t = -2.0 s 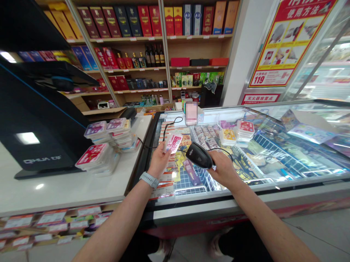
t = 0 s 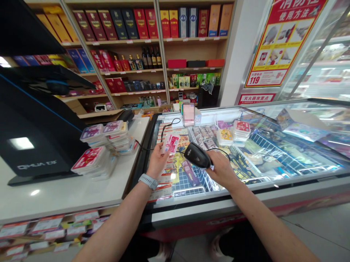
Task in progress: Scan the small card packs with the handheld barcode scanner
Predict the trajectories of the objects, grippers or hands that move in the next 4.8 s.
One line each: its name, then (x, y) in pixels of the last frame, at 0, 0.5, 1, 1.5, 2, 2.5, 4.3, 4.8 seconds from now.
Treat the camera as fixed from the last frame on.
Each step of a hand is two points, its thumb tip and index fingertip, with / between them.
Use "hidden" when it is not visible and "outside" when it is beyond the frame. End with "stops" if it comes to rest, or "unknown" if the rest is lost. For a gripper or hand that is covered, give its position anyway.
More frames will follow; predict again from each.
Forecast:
black handheld barcode scanner: (197, 156) (199, 154) (203, 149) (206, 148) (205, 150) (204, 150) (198, 153) (198, 153)
red-label card pack: (171, 143) (177, 138) (201, 135) (225, 132) stops
left hand: (172, 150)/(168, 145) (179, 143)/(174, 138) unknown
right hand: (205, 165)/(202, 156) (206, 163)/(204, 154) (209, 160)/(209, 150) (212, 158)/(212, 151) (212, 159)/(211, 151) (211, 160)/(210, 150) (206, 164)/(204, 154) (205, 164)/(204, 154)

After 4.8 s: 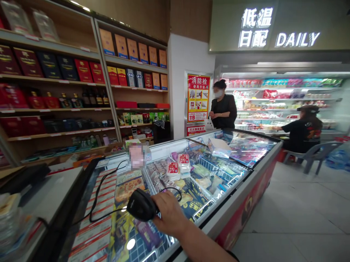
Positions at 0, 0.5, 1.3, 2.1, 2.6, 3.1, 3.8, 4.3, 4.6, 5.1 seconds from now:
black handheld barcode scanner: (142, 205) (146, 204) (143, 209) (141, 212) stops
red-label card pack: hidden (82, 222) (100, 208) (100, 207) (101, 206) (101, 206) (110, 206) stops
right hand: (151, 216)/(150, 204) (156, 213)/(150, 202) (155, 216)/(147, 205) (154, 218)/(147, 209) stops

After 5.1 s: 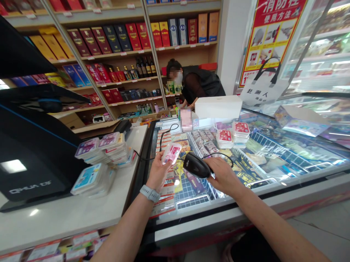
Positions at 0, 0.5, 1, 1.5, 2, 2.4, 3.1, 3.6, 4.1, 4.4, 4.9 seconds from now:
black handheld barcode scanner: (197, 165) (197, 165) (197, 165) (197, 165) (198, 165) (198, 164) (197, 165) (197, 165) (196, 166) (195, 167) (201, 173)
red-label card pack: (172, 153) (172, 153) (172, 153) (172, 153) (173, 153) (172, 153) (171, 152) (176, 142) (195, 130) (208, 131) (228, 133)
left hand: (175, 160)/(169, 154) (175, 160)/(169, 154) (175, 160)/(169, 154) (175, 160)/(169, 154) (175, 160)/(169, 154) (175, 160)/(169, 154) (173, 158)/(168, 154) (176, 150)/(174, 144) (199, 135)/(201, 135) (208, 129)/(210, 128) (223, 135)/(223, 137)

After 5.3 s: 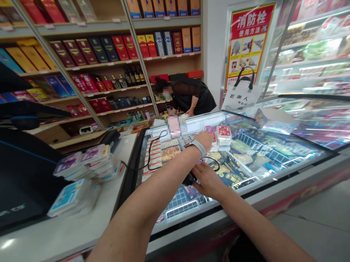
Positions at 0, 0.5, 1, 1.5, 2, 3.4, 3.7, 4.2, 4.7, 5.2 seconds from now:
black handheld barcode scanner: (189, 178) (183, 173) (183, 173) (182, 173) (183, 173) (183, 173) (183, 172) (184, 172) (184, 169) (185, 169)
blue-label card pack: (66, 196) (66, 196) (66, 196) (71, 197) (104, 193) (137, 178) (146, 168) (151, 155) (155, 157) (157, 158)
left hand: (211, 143)/(211, 139) (171, 161)/(172, 150) (84, 203)/(63, 192) (75, 212)/(73, 197) (100, 202)/(99, 192) (127, 173)/(148, 167) (133, 168)/(146, 164) (146, 161)/(147, 159) (153, 165)/(152, 162) (156, 165)/(152, 162)

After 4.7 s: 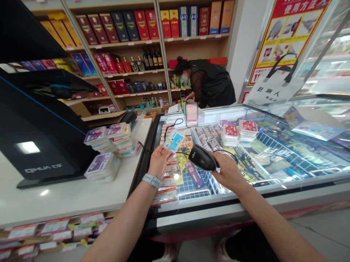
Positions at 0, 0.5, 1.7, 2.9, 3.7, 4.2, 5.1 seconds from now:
blue-label card pack: (174, 141) (176, 142) (178, 143) (178, 143) (179, 143) (180, 142) (218, 122)
left hand: (171, 148)/(169, 145) (175, 149)/(170, 146) (176, 149)/(171, 146) (177, 150)/(172, 148) (177, 150)/(172, 148) (178, 149)/(174, 147) (216, 125)/(218, 124)

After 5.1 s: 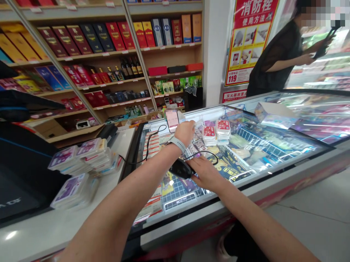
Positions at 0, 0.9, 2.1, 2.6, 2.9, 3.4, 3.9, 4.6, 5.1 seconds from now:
black handheld barcode scanner: (181, 169) (190, 173) (180, 167) stops
blue-label card pack: (194, 126) (214, 129) (210, 130) stops
purple-label card pack: (69, 188) (69, 188) (69, 188) (69, 188) (69, 188) (72, 192) (88, 189) (112, 183) (126, 183)
left hand: (193, 129)/(195, 128) (212, 136)/(212, 131) (157, 162)/(157, 153) (85, 198)/(75, 186) (86, 194)/(66, 183) (81, 198)/(74, 189) unknown

